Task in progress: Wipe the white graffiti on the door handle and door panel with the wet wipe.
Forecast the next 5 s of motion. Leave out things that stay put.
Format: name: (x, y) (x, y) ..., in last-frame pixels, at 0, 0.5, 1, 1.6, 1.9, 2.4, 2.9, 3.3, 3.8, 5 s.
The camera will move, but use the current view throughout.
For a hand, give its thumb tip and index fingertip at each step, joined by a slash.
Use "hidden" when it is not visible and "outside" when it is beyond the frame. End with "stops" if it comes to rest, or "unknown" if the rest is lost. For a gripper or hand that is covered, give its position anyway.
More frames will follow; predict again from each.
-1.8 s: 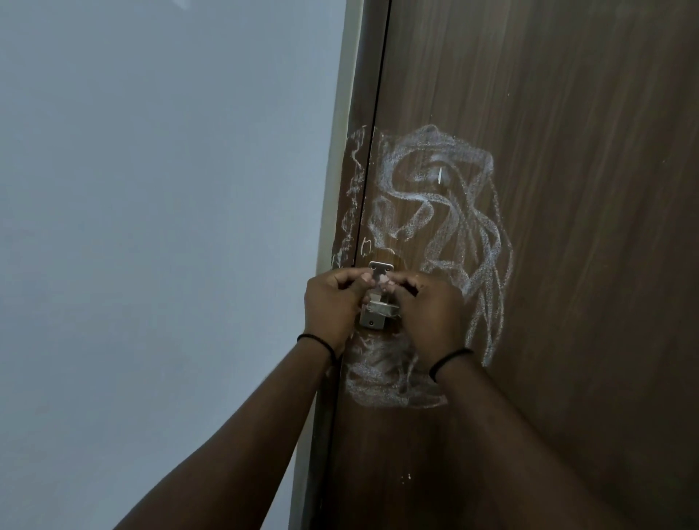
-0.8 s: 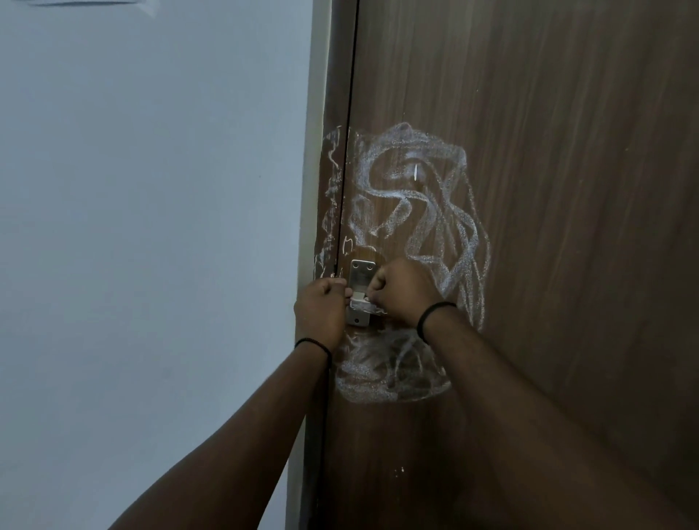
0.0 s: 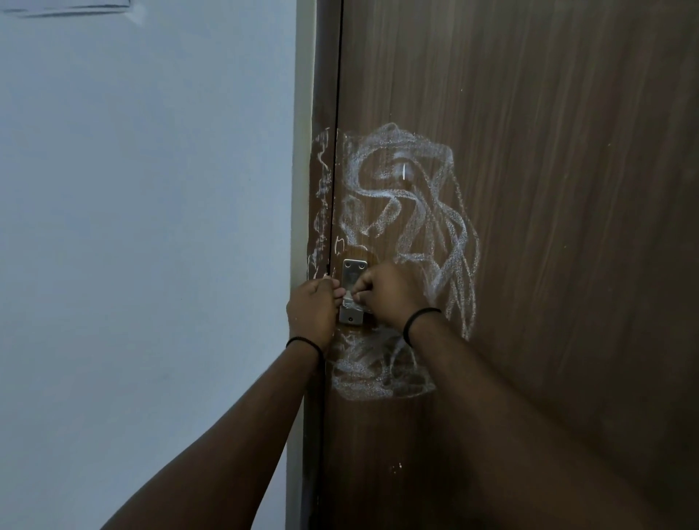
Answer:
small crumpled white wet wipe: (349, 296) (367, 302) (398, 305) (378, 289) (404, 301) (409, 305) (386, 315) (387, 312) (384, 302) (344, 298)
left hand: (327, 280)/(341, 281) (329, 284)/(343, 284) (326, 285)/(342, 285) (321, 298)/(335, 296) (328, 289)/(350, 293) (320, 286)/(344, 289) (316, 286)/(339, 290) (316, 287)/(339, 290) (320, 287)/(341, 290) (310, 288)/(337, 291)
right hand: (355, 298)/(354, 301) (371, 300)/(370, 301) (401, 301)/(396, 302) (379, 287)/(376, 278) (408, 303)/(405, 299) (411, 312)/(412, 310) (390, 322)/(389, 321) (391, 320)/(390, 317) (389, 312)/(388, 307) (346, 309)/(344, 309)

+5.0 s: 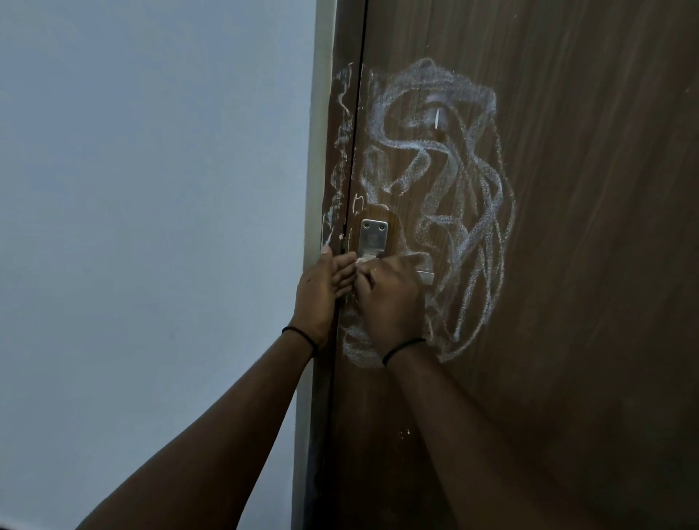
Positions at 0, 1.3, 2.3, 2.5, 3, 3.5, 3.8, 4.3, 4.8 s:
small crumpled white wet wipe: (362, 262) (383, 260) (382, 260) (389, 265) (415, 266) (437, 276) (438, 277) (430, 271) (430, 288)
left hand: (326, 250)/(353, 255) (330, 258)/(352, 258) (352, 256)/(372, 267) (355, 255)/(372, 267) (353, 254)/(370, 259) (355, 254)/(370, 255) (355, 255)/(368, 255) (354, 258)/(362, 252) (353, 260)/(362, 255)
right hand: (364, 274)/(361, 274) (396, 281)/(387, 261) (385, 260)/(381, 265) (394, 264)/(388, 271) (418, 265)/(410, 269) (440, 273)/(430, 267) (442, 279)/(434, 269) (434, 278)/(430, 267) (435, 287)/(429, 277)

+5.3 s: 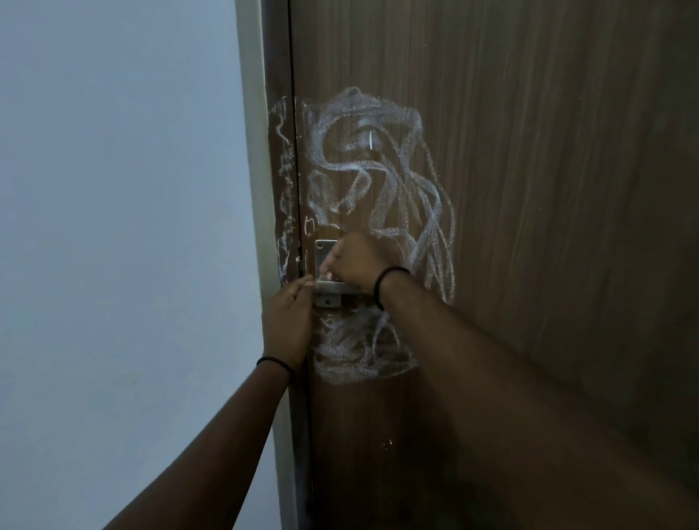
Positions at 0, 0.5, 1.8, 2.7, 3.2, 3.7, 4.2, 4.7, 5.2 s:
small crumpled white wet wipe: (327, 275) (323, 277) (336, 301) (349, 304) (345, 301) (336, 305) (351, 306) (340, 308) (314, 302)
left hand: (311, 280)/(331, 276) (305, 283)/(323, 279) (333, 305)/(340, 300) (341, 305)/(347, 306) (306, 311)/(316, 309) (301, 306)/(310, 297) (323, 314)/(332, 320) (331, 311)/(336, 315) (307, 298)/(315, 297)
right hand: (326, 262)/(319, 272) (327, 274)/(324, 274) (363, 268)/(350, 272) (367, 299)/(376, 290) (346, 302)/(354, 298) (335, 305)/(338, 311) (350, 306)/(352, 306) (336, 308)/(335, 311) (335, 321)/(332, 323)

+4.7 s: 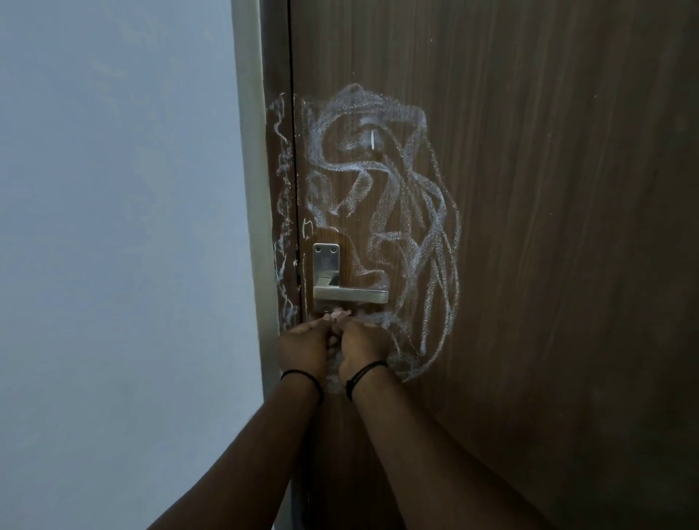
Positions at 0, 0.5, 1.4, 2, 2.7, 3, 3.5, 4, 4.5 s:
small crumpled white wet wipe: (337, 315) (311, 309) (312, 264) (318, 254) (327, 240) (298, 226) (292, 231) (343, 214) (323, 205)
left hand: (328, 318)/(333, 323) (303, 305)/(311, 303) (304, 255)/(316, 256) (351, 261)/(350, 267) (291, 253)/(307, 259) (285, 271)/(301, 270) (279, 275)/(288, 256) (310, 264)/(314, 228) (326, 259)/(327, 226)
right hand: (333, 315)/(333, 319) (333, 329)/(329, 331) (355, 342)/(348, 351) (372, 339)/(363, 345) (328, 250)/(327, 229) (304, 228)/(301, 229) (294, 227)/(295, 234) (353, 217)/(345, 216) (333, 211)/(330, 214)

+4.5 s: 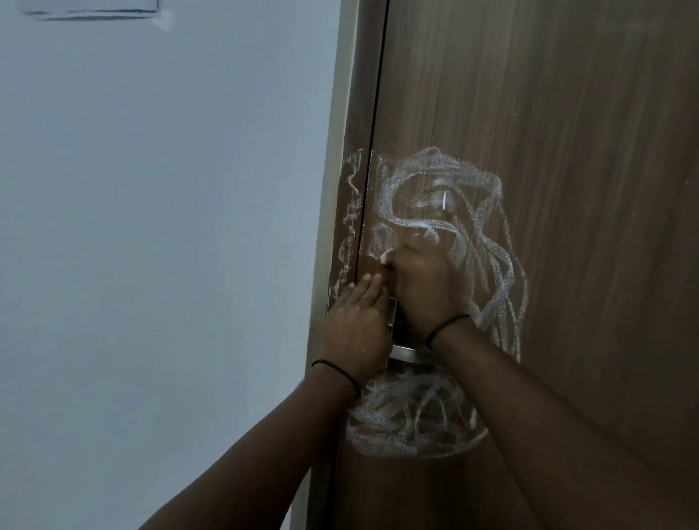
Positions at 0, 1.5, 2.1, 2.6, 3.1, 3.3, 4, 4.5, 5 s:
small crumpled white wet wipe: (387, 258) (400, 242) (411, 230) (381, 220) (373, 226) (361, 212) (384, 181) (369, 195) (385, 165)
left hand: (382, 312)/(386, 278) (368, 319)/(386, 278) (383, 304)/(396, 265) (381, 308)/(391, 268) stops
right hand: (396, 266)/(392, 267) (409, 254)/(401, 245) (423, 242)/(415, 236) (392, 228)/(383, 225) (387, 232)/(375, 229) (376, 221)/(363, 217) (399, 186)/(389, 187) (384, 199)/(370, 196) (398, 170)/(391, 171)

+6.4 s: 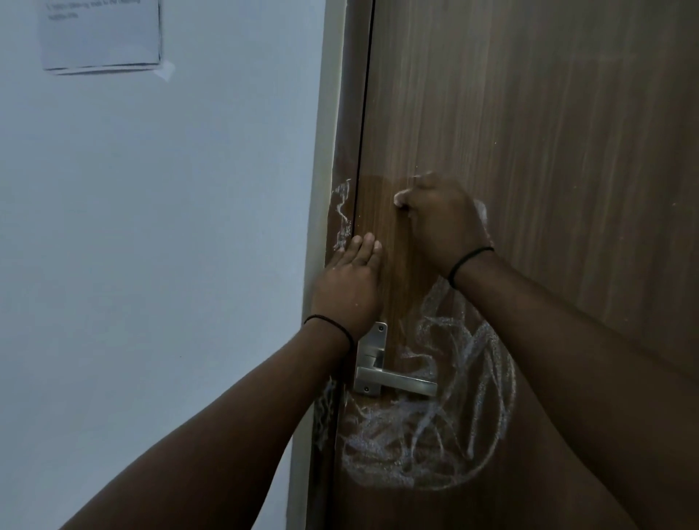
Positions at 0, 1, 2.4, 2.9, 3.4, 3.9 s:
small crumpled white wet wipe: (400, 199) (445, 204) (402, 192) (484, 209) (454, 243) (440, 277)
left hand: (373, 271)/(377, 234) (374, 271)/(376, 234) (379, 276)/(376, 235) (412, 248)/(413, 204) stops
right hand: (411, 199)/(401, 202) (456, 209)/(447, 211) (410, 191)/(405, 194) (495, 219)/(489, 216) (462, 253)/(457, 248) (451, 292)/(444, 279)

